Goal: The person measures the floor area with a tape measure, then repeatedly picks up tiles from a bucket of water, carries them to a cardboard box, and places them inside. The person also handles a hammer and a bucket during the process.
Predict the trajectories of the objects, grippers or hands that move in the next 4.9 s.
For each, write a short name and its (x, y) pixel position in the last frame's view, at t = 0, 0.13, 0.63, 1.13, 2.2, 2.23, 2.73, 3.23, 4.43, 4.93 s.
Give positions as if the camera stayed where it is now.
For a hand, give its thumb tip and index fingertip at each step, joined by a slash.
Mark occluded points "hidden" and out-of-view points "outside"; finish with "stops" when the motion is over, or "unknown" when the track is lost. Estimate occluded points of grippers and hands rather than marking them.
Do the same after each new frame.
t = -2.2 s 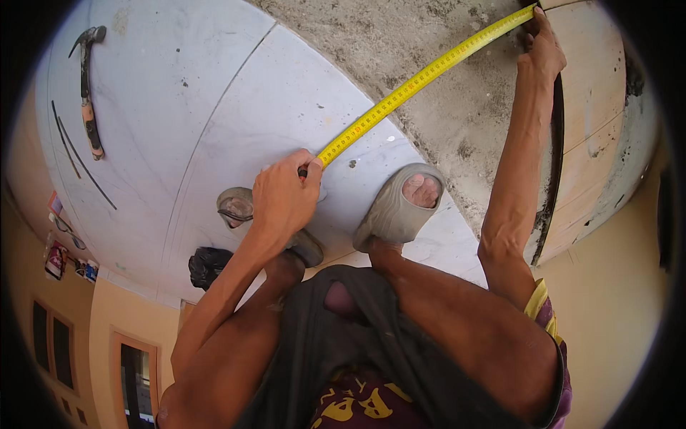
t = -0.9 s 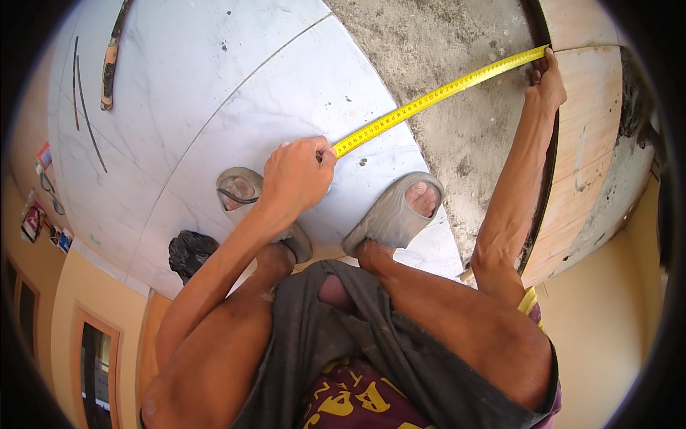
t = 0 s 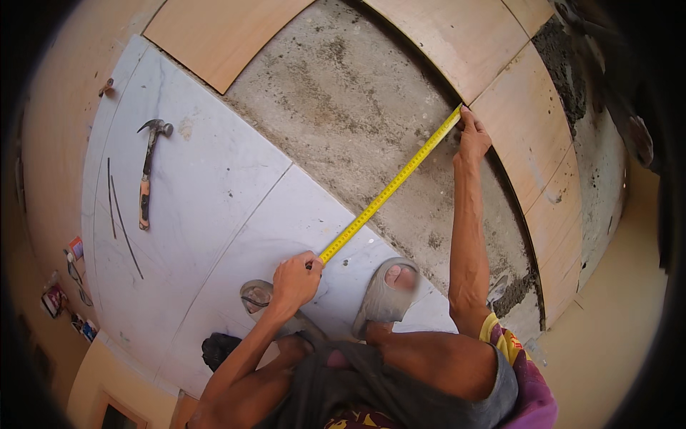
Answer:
yellow tape measure with orange and black case: (388, 191) (389, 193) (304, 142) (249, 70) (246, 79) (247, 78) (246, 77) (250, 68) (252, 73) (249, 74)
left hand: (317, 262)/(316, 270) (319, 260)/(318, 267) (229, 230)/(232, 240) (182, 153)/(183, 165) (187, 153)/(189, 161) stops
right hand: (463, 109)/(461, 111) (468, 110)/(466, 114) (400, 52)/(400, 57) outside outside outside outside outside outside outside

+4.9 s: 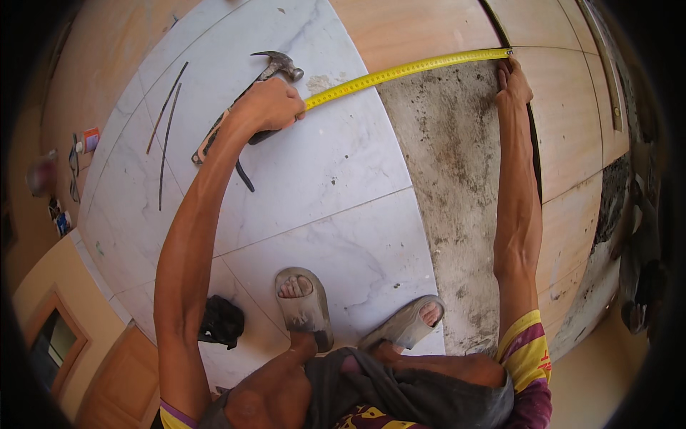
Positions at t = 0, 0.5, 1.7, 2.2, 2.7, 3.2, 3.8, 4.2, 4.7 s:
yellow tape measure with orange and black case: (397, 72) (391, 73) (403, 69) (442, 241) (458, 240) (455, 240) (448, 242) (450, 242) (454, 242)
left hand: (297, 110)/(291, 120) (298, 110)/(291, 120) (298, 107)/(290, 118) (342, 280)/(334, 288) (373, 277)/(363, 283) (373, 276)/(364, 283) (374, 274)/(368, 278) (375, 273)/(368, 277) (375, 272)/(363, 280)
right hand: (505, 55)/(505, 58) (506, 55)/(506, 58) (489, 47)/(481, 49) (513, 199)/(504, 196) (523, 203)/(514, 200) (523, 202)/(515, 198) (529, 201)/(525, 195) (529, 200)/(524, 195) (526, 202)/(520, 198)

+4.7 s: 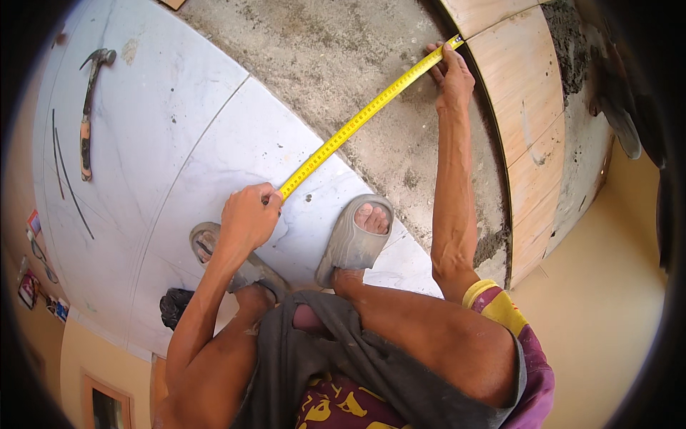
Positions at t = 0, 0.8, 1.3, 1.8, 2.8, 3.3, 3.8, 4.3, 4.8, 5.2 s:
left hand: (276, 194)/(271, 208) (66, 263)/(105, 134) unknown

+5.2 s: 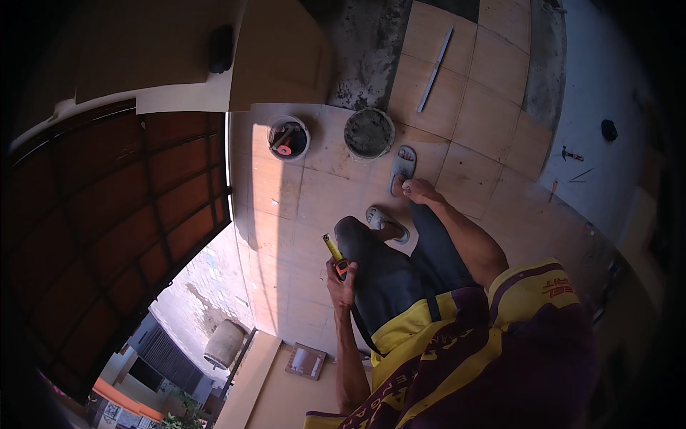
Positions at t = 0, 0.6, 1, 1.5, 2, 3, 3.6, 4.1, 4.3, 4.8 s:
yellow tape measure with orange and black case: (341, 267) (314, 204) (313, 192) (315, 192) (310, 188) (310, 220) (320, 289) (361, 341) (393, 352) (381, 352)
white bucket full of mortar: (369, 133) (369, 133) (369, 127) (364, 48) (369, 24) stops
left hand: (353, 264)/(340, 259) (326, 209)/(312, 196) (326, 197)/(311, 179) (329, 197)/(312, 180) (325, 193)/(308, 178) (297, 213)/(301, 210) (319, 280)/(316, 277) (357, 339)/(359, 339) (384, 351)/(390, 350) (372, 353)/(379, 352)
right hand: (405, 193)/(406, 192) (348, 180)/(354, 165) (355, 136)/(363, 140) (353, 55)/(359, 54) (360, 50)/(360, 42) (438, 224)/(441, 217) (444, 284)/(446, 281) (462, 276)/(462, 276) (465, 254)/(465, 254) (352, 300)/(355, 287)

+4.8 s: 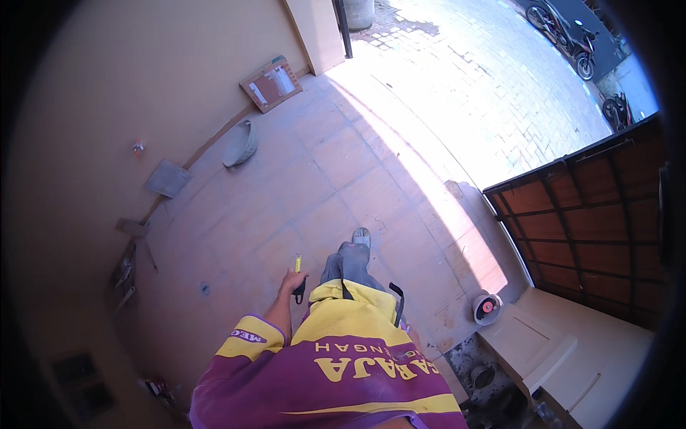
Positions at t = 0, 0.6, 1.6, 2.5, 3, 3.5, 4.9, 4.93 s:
yellow tape measure with orange and black case: (299, 282) (342, 194) (346, 40) (254, 139) (256, 144) hidden hidden hidden
grey plastic basin with slot handles: (240, 145) (240, 145) (240, 145) (240, 145) (246, 144) (229, 173) stops
left hand: (305, 274)/(298, 277) (343, 183)/(333, 192) (341, 38)/(336, 46) (284, 102)/(274, 122) (275, 105)/(267, 125) (278, 110)/(268, 126) (303, 103)/(287, 113) (304, 102)/(287, 112)
right hand: (407, 327)/(408, 327) (464, 221)/(463, 224) (345, 34)/(345, 41) (255, 143)/(253, 138) (259, 132)/(257, 125) (236, 139)/(231, 134) (285, 73)/(277, 68) (285, 72)/(277, 68)

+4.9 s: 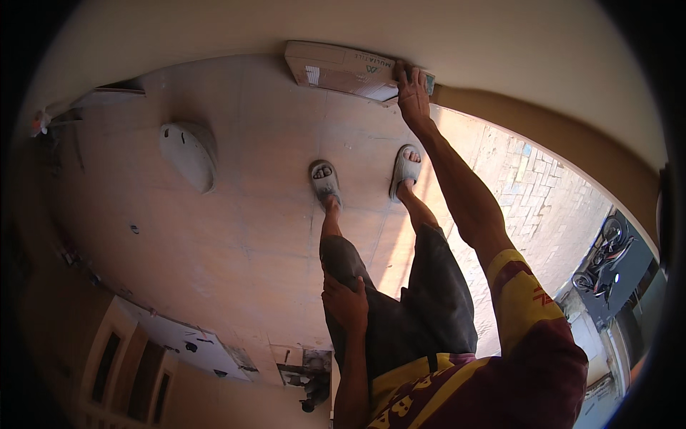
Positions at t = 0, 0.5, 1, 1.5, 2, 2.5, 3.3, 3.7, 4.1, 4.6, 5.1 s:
left hand: (357, 280)/(323, 273) (315, 263)/(298, 246) (620, 267)/(621, 240) (614, 206)/(612, 195) (616, 123)/(609, 112) (600, 72)/(591, 66) (603, 72)/(598, 69) stops
right hand: (402, 84)/(400, 61) (431, 259)/(431, 247) (492, 302)/(493, 299) (528, 265)/(524, 262) (581, 223)/(578, 222) (621, 95)/(617, 90) (569, 82)/(568, 84) (574, 92)/(571, 90) (575, 78)/(575, 82) (575, 72)/(571, 72) (570, 69)/(565, 68)

